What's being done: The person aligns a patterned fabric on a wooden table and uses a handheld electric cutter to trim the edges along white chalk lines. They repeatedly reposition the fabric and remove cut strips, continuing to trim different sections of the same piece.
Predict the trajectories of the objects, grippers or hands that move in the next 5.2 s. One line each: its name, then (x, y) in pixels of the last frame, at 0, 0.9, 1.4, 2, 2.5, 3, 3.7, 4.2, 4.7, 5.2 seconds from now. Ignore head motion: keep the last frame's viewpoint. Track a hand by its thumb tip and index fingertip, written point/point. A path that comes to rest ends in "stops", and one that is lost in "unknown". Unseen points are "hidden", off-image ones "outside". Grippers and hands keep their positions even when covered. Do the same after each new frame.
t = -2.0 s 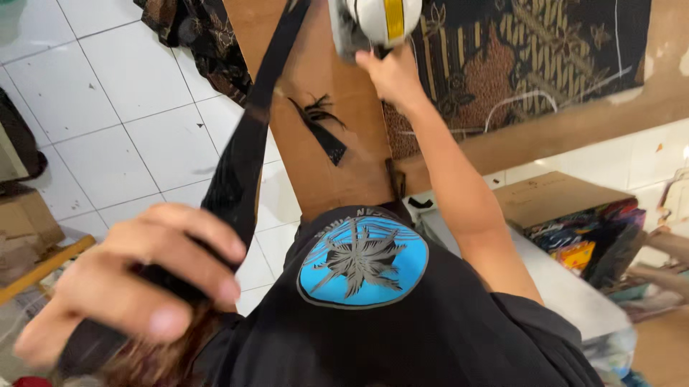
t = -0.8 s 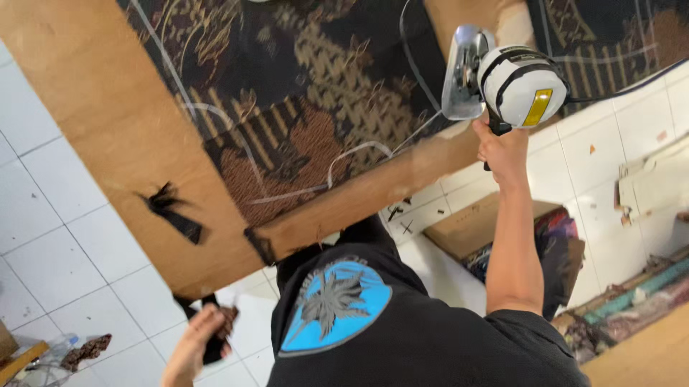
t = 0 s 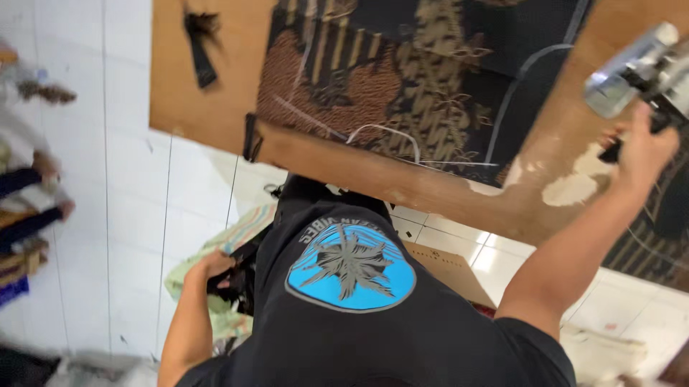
white electric fabric cutter: (651, 73) (621, 47) stops
long dark fabric strip: (235, 263) (206, 219) (211, 193) (339, 256) (507, 308) (519, 315) (497, 275) (517, 222) (536, 222) hidden
frayed black fabric scrap: (200, 48) (185, 9) hidden hidden hidden hidden hidden hidden hidden hidden
small black fabric scrap: (251, 138) (218, 98) hidden hidden hidden hidden hidden hidden hidden hidden
left hand: (233, 259)/(233, 265) (210, 236)/(207, 242) (209, 200)/(208, 206) (335, 259)/(344, 258) (551, 348)/(563, 347) (503, 209)/(501, 209) (502, 268)/(502, 267) (494, 193)/(486, 193) (516, 181)/(504, 175) (503, 179)/(495, 168)
right hand: (640, 114)/(637, 122) (224, 61)/(230, 28) (343, 215)/(332, 200) (320, 259)/(340, 227) (506, 315)/(516, 321) outside (479, 273)/(512, 264) (533, 238)/(524, 233) (544, 187)/(536, 181) (553, 181)/(546, 173)

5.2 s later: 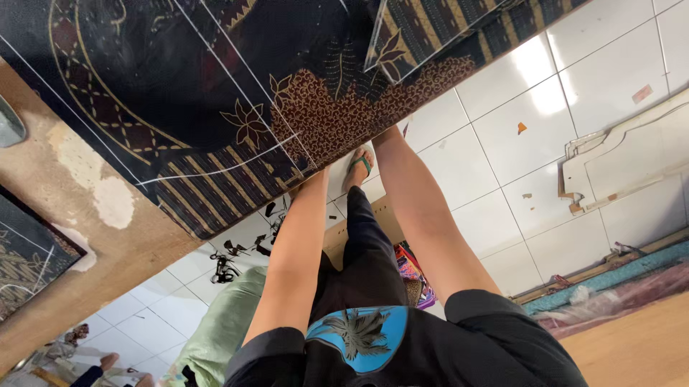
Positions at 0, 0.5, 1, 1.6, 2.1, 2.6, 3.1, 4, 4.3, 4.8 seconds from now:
white electric fabric cutter: (9, 124) (9, 124) (9, 124) (9, 124) (9, 124) (9, 124) (9, 124) (9, 124) (9, 124) outside
chalk-marked batik fabric piece: (30, 253) (30, 253) (30, 253) (30, 253) (30, 253) (30, 253) (30, 253) outside (7, 191) (7, 191)
left hand: (327, 115)/(319, 108) (325, 127)/(313, 116) (333, 272)/(330, 259) (310, 323)/(318, 306) (248, 325)/(251, 314) (107, 314)/(99, 310) outside (34, 238)/outside (89, 266)/(71, 258) (141, 260)/(146, 248)
right hand: (346, 73)/(333, 74) (391, 97)/(386, 96) (407, 250)/(413, 248) (341, 315)/(351, 304) (233, 334)/(235, 317) (59, 266)/(41, 252) outside (15, 175)/outside outside outside

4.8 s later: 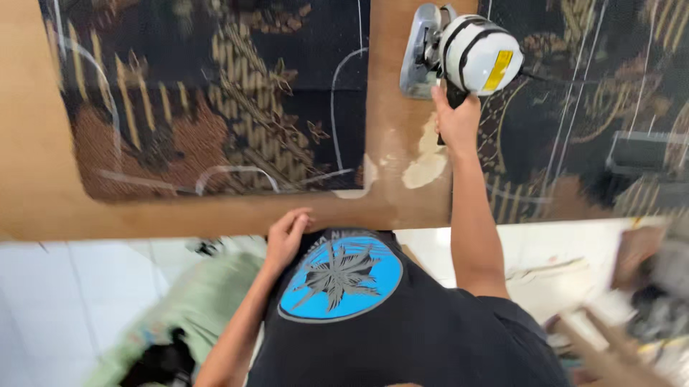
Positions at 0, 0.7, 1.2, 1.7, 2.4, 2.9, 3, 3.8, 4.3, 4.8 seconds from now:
white electric fabric cutter: (468, 54) (421, 63) (433, 116) (447, 129) (410, 142) (404, 140) (404, 140) (372, 141) (342, 147) (290, 158)
chalk-marked batik fabric piece: (215, 91) (215, 91) (215, 91) (275, 161) (204, 199) stops
narrow dark fabric offcut: hidden hidden hidden hidden (343, 182) (344, 178) (344, 178) (336, 177) (342, 176) (347, 205)
left hand: (303, 219)/(309, 213) (327, 212)/(330, 204) (320, 202)/(333, 194) (321, 191)/(332, 199) (337, 187)/(345, 192) (345, 184)/(352, 190) (345, 183)/(352, 189) (352, 182)/(359, 185) (358, 182)/(365, 190) (364, 219)/(363, 225)
right hand: (435, 93)/(443, 101) (422, 111)/(425, 102) (443, 156)/(458, 151) (489, 130)/(475, 122) (446, 149)/(427, 143) (437, 154)/(413, 149) (436, 154)/(415, 148) (407, 160)/(388, 155) (374, 165)/(360, 163) (313, 181)/(307, 176)

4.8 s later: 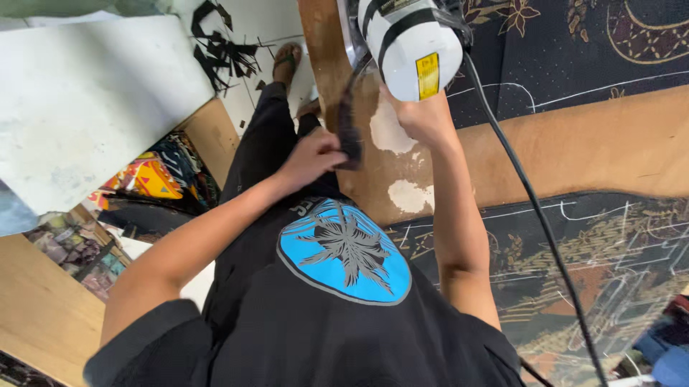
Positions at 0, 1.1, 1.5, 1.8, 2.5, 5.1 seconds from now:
white electric fabric cutter: (411, 43) (414, 167) (405, 157) (380, 148) (371, 126) (440, 93)
left hand: (341, 157)/(331, 156) (413, 14)/(431, 14) (451, 44)/(459, 62) (455, 38)/(457, 63) (489, 39)/(504, 53) unknown
right hand: (385, 91)/(387, 76) (379, 179)/(378, 182) (376, 140)/(371, 147) (358, 130)/(350, 133) (345, 136)/(358, 131) (424, 70)/(428, 73)

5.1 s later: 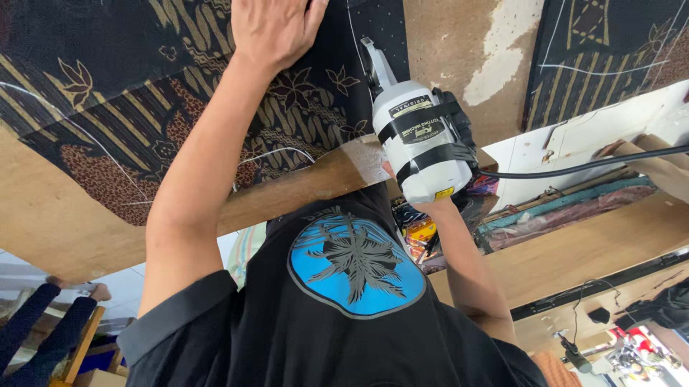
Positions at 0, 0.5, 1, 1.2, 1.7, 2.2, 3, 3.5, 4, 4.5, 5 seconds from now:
white electric fabric cutter: (420, 134) (412, 118) (395, 118) (393, 114) (382, 112) (383, 94) (384, 77) (382, 81) outside outside outside
curved black fabric offcut: hidden hidden hidden hidden hidden hidden hidden hidden (389, 0) (403, 39) (367, 136)
right hand: (385, 169)/(393, 153) (372, 152)/(378, 140) (358, 151)/(363, 136) (351, 144)/(358, 128) (326, 129)/(333, 139) (319, 106)/(331, 112) (304, 83)/(319, 95) (301, 90)/(298, 76) outside outside outside

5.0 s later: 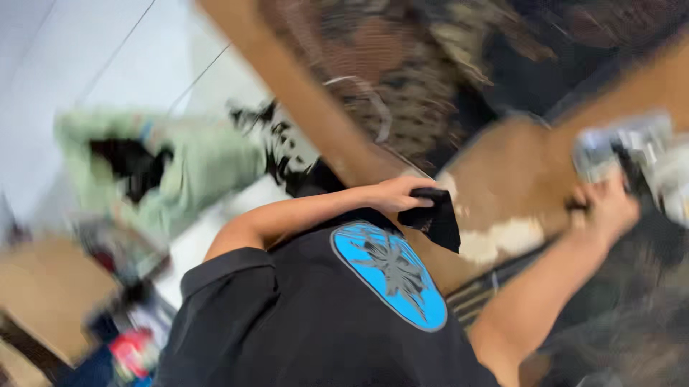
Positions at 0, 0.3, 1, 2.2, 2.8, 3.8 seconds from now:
white electric fabric cutter: (635, 161) (667, 290) outside outside outside (644, 178)
chalk-marked batik fabric piece: (452, 65) (452, 65) (452, 65) (452, 65) outside outside
curved black fabric offcut: (433, 217) (326, 97) hidden hidden hidden hidden
left hand: (430, 206)/(438, 193) (306, 121)/(313, 104) (421, 100)/(423, 91) (391, 34)/(394, 44) (438, 46)/(416, 57) outside
right hand: (611, 172)/(612, 185) (633, 289)/(615, 304) (622, 144)/(627, 154) (634, 151)/(638, 162) (643, 145)/(646, 156) (590, 169)/(587, 177)

